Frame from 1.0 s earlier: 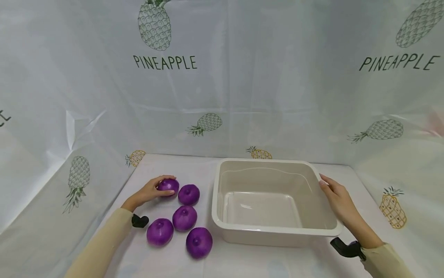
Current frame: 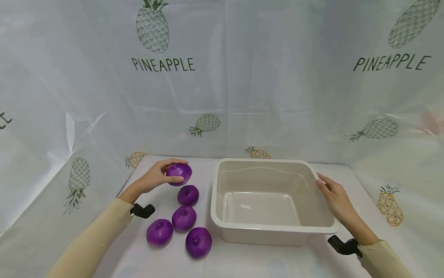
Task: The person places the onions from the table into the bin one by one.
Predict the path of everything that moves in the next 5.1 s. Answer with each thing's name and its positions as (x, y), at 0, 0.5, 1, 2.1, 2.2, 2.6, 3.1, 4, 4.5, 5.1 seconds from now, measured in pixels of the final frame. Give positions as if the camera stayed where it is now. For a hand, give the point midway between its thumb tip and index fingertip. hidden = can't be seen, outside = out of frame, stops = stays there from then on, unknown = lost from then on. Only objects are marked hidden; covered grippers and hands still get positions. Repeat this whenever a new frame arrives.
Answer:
purple onion: (179, 174) (197, 167) (226, 163) (285, 191) (286, 195) (292, 210) (296, 220) (289, 221) stops
left hand: (183, 172) (203, 166) (234, 164) (298, 197) (300, 202) (305, 218) (306, 234) (308, 219) (297, 186) (248, 157)

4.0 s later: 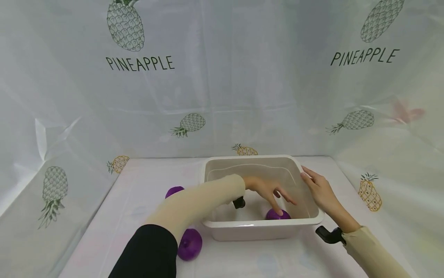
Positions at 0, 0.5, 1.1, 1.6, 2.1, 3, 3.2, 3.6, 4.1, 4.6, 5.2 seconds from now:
purple onion: (175, 192) (175, 192) (175, 192) (175, 192) (175, 192) (169, 197) (169, 196) (169, 196) (166, 190) (166, 177) (176, 160)
left hand: (294, 212) (282, 181) (232, 155) (193, 159) (178, 180) (178, 199) (178, 200) (178, 198) (176, 191) (177, 178) (188, 163)

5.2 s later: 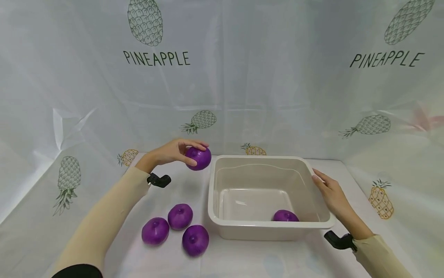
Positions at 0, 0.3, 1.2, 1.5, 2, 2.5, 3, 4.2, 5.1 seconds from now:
purple onion: (198, 158) (216, 159) (261, 187) (265, 199) (263, 212) (259, 216) stops
left hand: (201, 160) (218, 162) (267, 193) (272, 207) (270, 223) (266, 229) (265, 231) (260, 199) (189, 170)

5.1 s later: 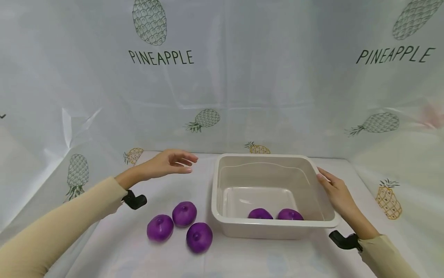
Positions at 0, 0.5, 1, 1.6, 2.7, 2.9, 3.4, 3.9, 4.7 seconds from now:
purple onion: (160, 228) (160, 228) (160, 228) (158, 231) (159, 230) (159, 230) (157, 220) (176, 196) (237, 180)
left hand: (193, 168) (156, 191) (149, 223) (152, 230) (160, 231) (161, 231) (158, 221) (174, 197) (238, 184)

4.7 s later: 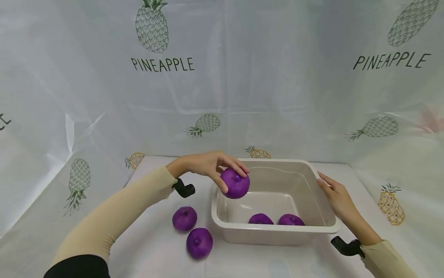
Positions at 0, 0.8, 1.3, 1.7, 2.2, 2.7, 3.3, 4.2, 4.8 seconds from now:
purple onion: (234, 182) (248, 207) (247, 214) (244, 217) (243, 218) (241, 219) stops
left hand: (237, 187) (252, 215) (252, 226) (249, 227) (248, 229) (246, 227) (246, 223) (245, 192) (203, 171)

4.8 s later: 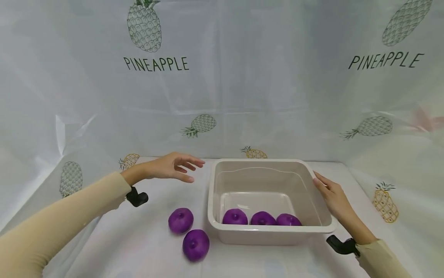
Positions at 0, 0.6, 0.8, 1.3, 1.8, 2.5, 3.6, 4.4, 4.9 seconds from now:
purple onion: (180, 220) (180, 220) (180, 220) (180, 220) (180, 220) (181, 217) (193, 177) (245, 162) (273, 167)
left hand: (198, 172) (175, 194) (175, 202) (179, 215) (184, 220) (184, 217) (197, 173) (253, 157) (283, 164)

